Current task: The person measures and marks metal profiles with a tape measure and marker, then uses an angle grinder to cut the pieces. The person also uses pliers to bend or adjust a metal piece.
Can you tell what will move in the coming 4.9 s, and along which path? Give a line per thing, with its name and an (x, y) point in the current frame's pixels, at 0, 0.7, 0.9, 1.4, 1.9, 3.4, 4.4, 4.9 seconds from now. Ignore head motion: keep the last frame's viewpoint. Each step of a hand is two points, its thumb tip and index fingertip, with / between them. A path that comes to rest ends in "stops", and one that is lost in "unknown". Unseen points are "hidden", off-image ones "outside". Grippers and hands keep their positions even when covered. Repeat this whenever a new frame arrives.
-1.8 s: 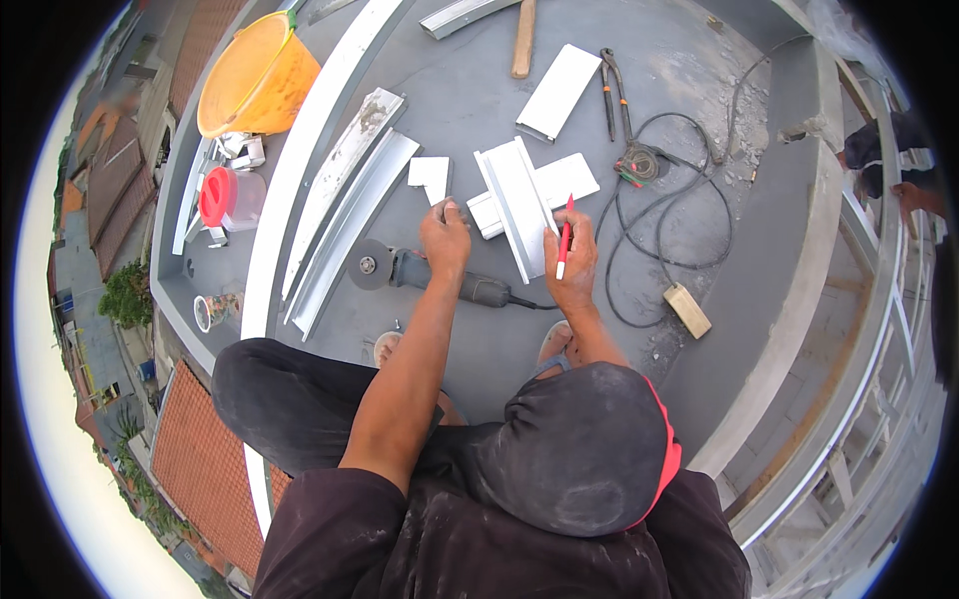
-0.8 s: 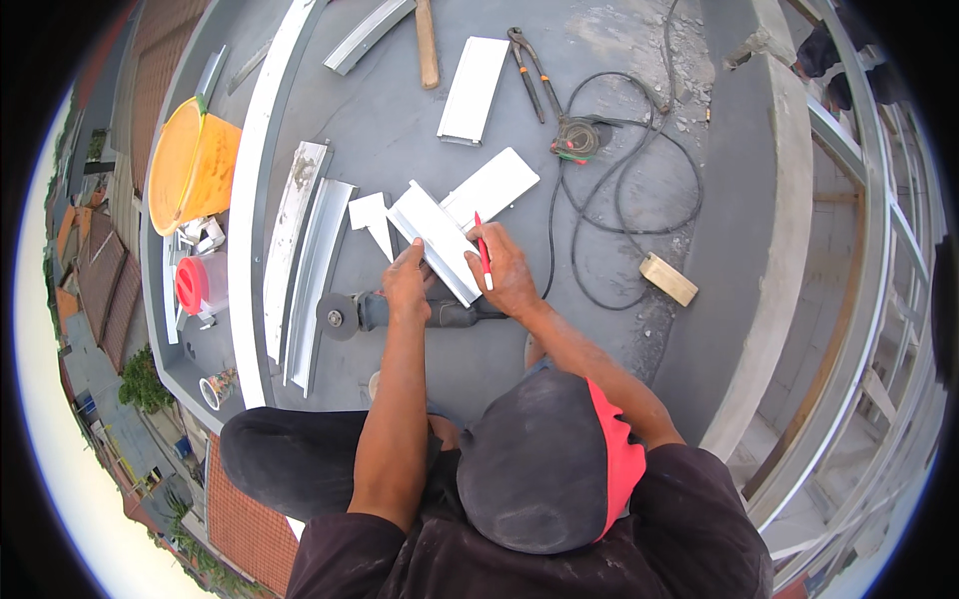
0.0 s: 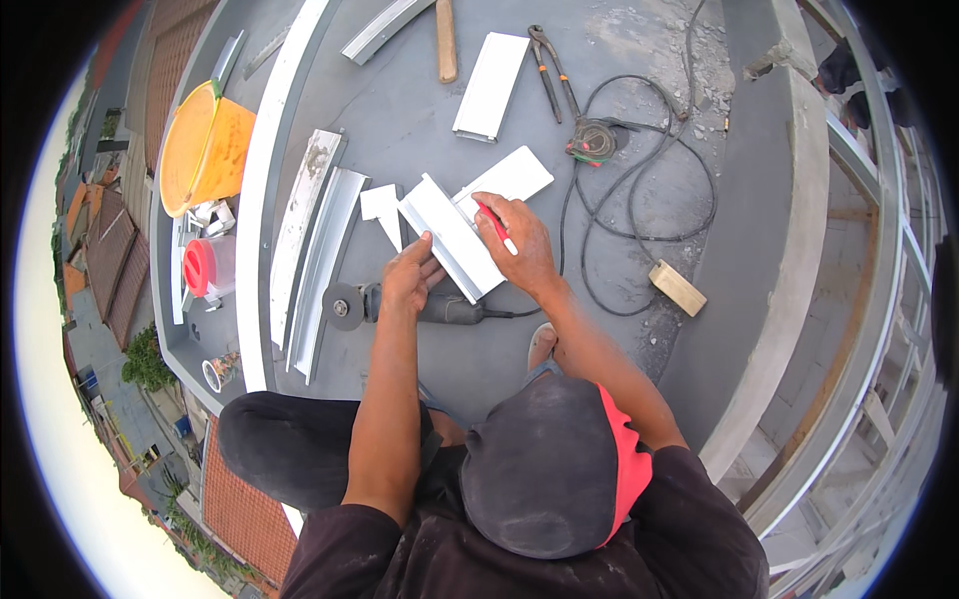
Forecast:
short silver C-channel piece: (453, 237) (457, 235) (460, 231) (587, 122) (646, 72) stops
red marker: (498, 229) (499, 231) (523, 238) (633, 153) (681, 127) stops
rectangular hollow metal profile: (506, 181) (506, 181) (506, 181) (506, 181) (491, 201) (393, 34) (226, 53) outside
black and orange pliers: (550, 70) (550, 70) (550, 70) (550, 70) (550, 70) (525, 116) (193, 385) (347, 134)
left hand: (428, 232)/(434, 239) (430, 231)/(439, 235) (432, 227)/(440, 235) (426, 231)/(409, 235) (483, 248)/(440, 209) (414, 93)/(357, 43) (211, 187)/(154, 92) (292, 91)/(212, 59)
right hand: (478, 220)/(483, 204) (483, 230)/(484, 220) (505, 245)/(503, 232) (616, 147)/(627, 135) (659, 174)/(694, 147) (580, 190)/(548, 207) (306, 481)/(340, 442) (423, 292)/(447, 190)

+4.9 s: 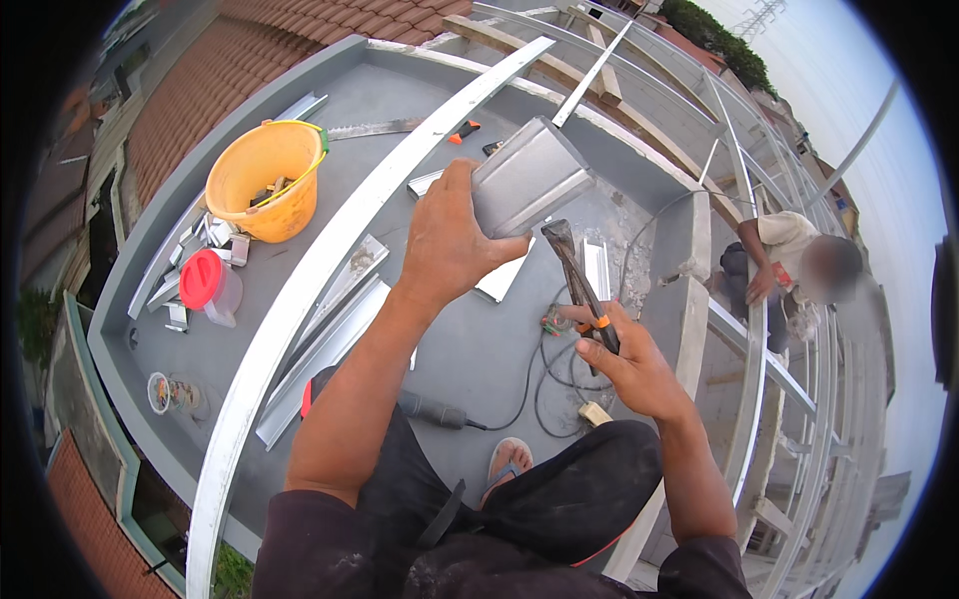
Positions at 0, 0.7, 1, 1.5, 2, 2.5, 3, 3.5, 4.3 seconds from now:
rectangular hollow metal profile: (524, 180) (522, 184) (514, 181) (494, 166) (487, 172) (480, 137) (483, 140) (469, 140) (355, 179)
black and orange pliers: (581, 288) (569, 313) (561, 313) (517, 309) (519, 261) (472, 299) (461, 269) (476, 258) (474, 330)
left hand: (521, 240)/(475, 173) (519, 247)/(490, 162) (511, 246)/(476, 156) (500, 231)/(459, 149) (510, 221)/(459, 166) (490, 206)/(442, 143) (500, 209)/(446, 148) (478, 210)/(435, 138) (419, 187)/(354, 176)
right hand: (572, 353)/(571, 320) (599, 364)/(551, 351) (597, 362)/(551, 348) (583, 335)/(549, 325) (567, 276)/(566, 269) (561, 280)/(540, 267) (537, 263)/(529, 233) (571, 267)/(553, 231) (499, 340)/(499, 330)

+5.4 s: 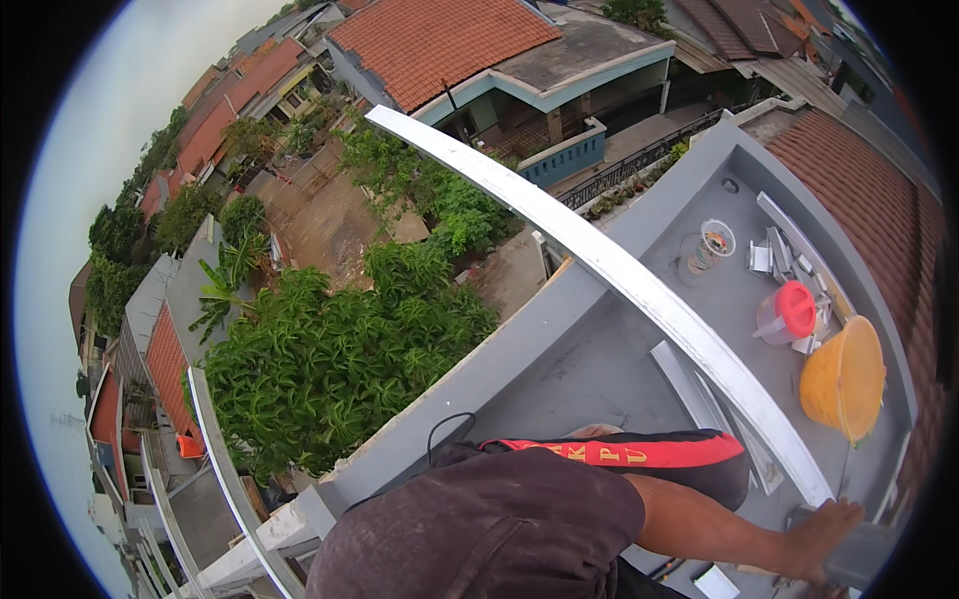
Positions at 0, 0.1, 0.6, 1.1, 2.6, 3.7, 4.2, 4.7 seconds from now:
rectangular hollow metal profile: (854, 550) (856, 544) (852, 540) (841, 546) (830, 573) (836, 566) (841, 495) (813, 532)
left hand: (812, 581)/(853, 509) (812, 578)/(857, 503) (813, 571)/(852, 497) (812, 570)/(847, 508) outside/(839, 539) (801, 591)/(837, 536) (856, 509)/(849, 480) (849, 521)/(830, 528)

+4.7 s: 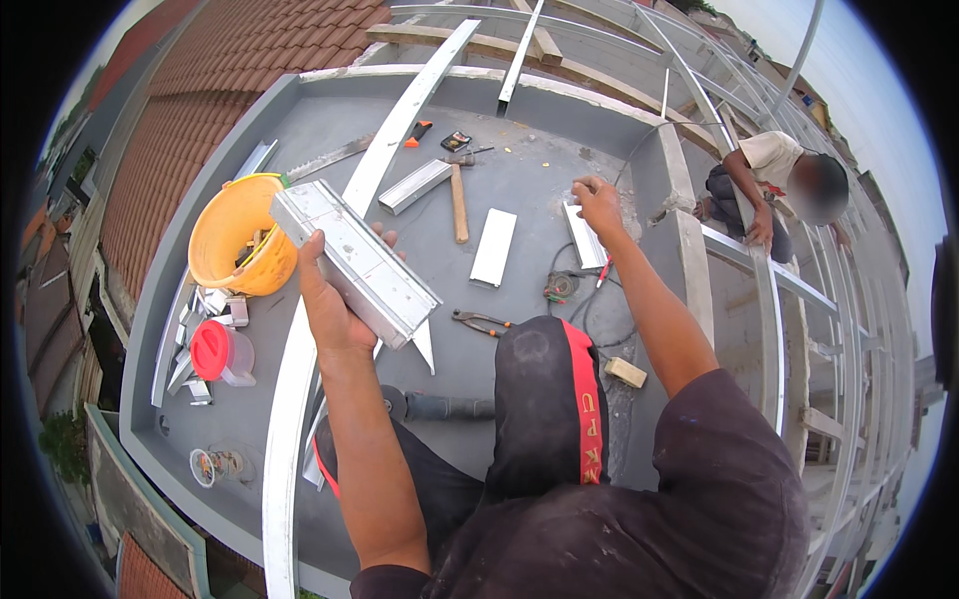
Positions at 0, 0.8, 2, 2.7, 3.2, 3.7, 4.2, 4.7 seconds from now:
rectangular hollow metal profile: (357, 262) (413, 224) (356, 216) (348, 217) (361, 219) (355, 219) (391, 213) (438, 242)
left hand: (313, 229)/(352, 219) (431, 194)/(404, 197) (411, 195)/(337, 197) (404, 206)/(315, 212) (426, 213)/(319, 202) (397, 210)/(313, 202) (413, 195)/(370, 184) (455, 205)/(436, 199)
right hand: (575, 184)/(575, 183) (451, 262)/(468, 240) (430, 237)/(435, 233) (424, 232)/(435, 236) (433, 228)/(441, 247) (430, 231)/(439, 232) (450, 239)/(463, 232) (473, 271)/(476, 259)

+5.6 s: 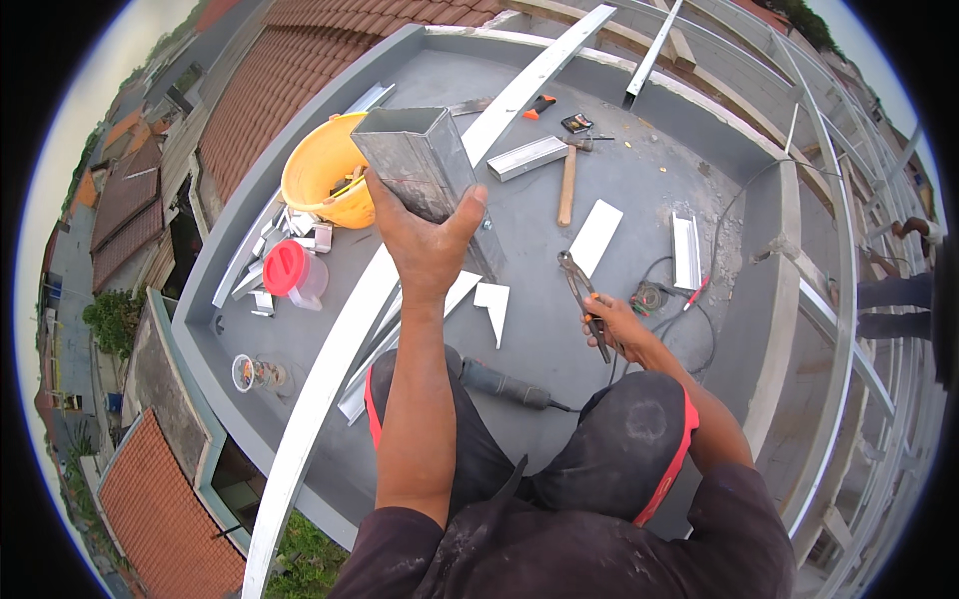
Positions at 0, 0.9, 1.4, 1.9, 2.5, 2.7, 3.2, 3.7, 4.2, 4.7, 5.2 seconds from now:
rectangular hollow metal profile: (424, 174) (415, 175) (433, 181) (439, 167) (454, 178) (470, 178) (456, 170) (464, 182) (444, 169) (455, 171) (470, 179)
black and orange pliers: (587, 299) (545, 312) (557, 316) (577, 305) (575, 315) (576, 307) (581, 296) (564, 258) (566, 299) (570, 301) (582, 280)
left hand: (481, 190)/(392, 151) (486, 230)/(377, 147) (497, 236)/(396, 148) (501, 202)/(405, 145) (513, 236)/(413, 142) (519, 232)/(432, 151) (514, 209)/(415, 144) (510, 205)/(425, 153) (504, 212)/(402, 141) (511, 223)/(426, 141) (518, 191)/(443, 157)
right hand: (581, 307)/(585, 308) (606, 371)/(545, 337) (606, 370)/(565, 354) (614, 358)/(558, 316) (618, 364)/(563, 339) (612, 353)/(587, 336) (630, 344)/(574, 314) (625, 301)/(588, 270) (606, 352)/(547, 313) (614, 351)/(567, 326) (614, 316)/(583, 297)

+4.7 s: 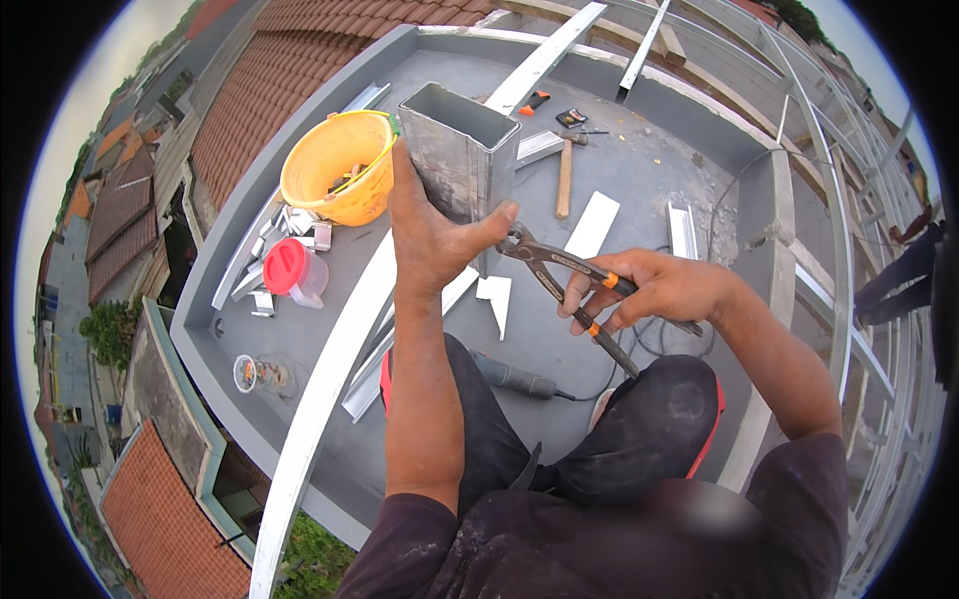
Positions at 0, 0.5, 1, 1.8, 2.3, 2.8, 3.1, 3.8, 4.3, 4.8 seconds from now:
rectangular hollow metal profile: (460, 160) (472, 169) (479, 159) (477, 159) (491, 162) (474, 167) (476, 160) (469, 167) (463, 157) (483, 161)
black and orange pliers: (575, 280) (584, 262) (588, 275) (586, 274) (591, 281) (585, 276) (589, 273) (586, 274) (585, 271) (592, 276)
left hand: (516, 208)/(430, 133) (520, 180)/(445, 149) (528, 201)/(446, 138) (526, 194)/(450, 141) (535, 204)/(463, 138) (521, 189)/(443, 143) (527, 200)/(445, 135) (516, 187)/(443, 143) (516, 200)/(429, 135) (532, 211)/(444, 134)
right hand: (619, 328)/(571, 307) (616, 297)/(584, 281) (627, 319)/(578, 298) (625, 318)/(578, 297) (625, 322)/(595, 310) (624, 320)/(576, 302) (629, 318)/(580, 300) (621, 314)/(575, 296) (632, 319)/(576, 297) (633, 325)/(581, 299)

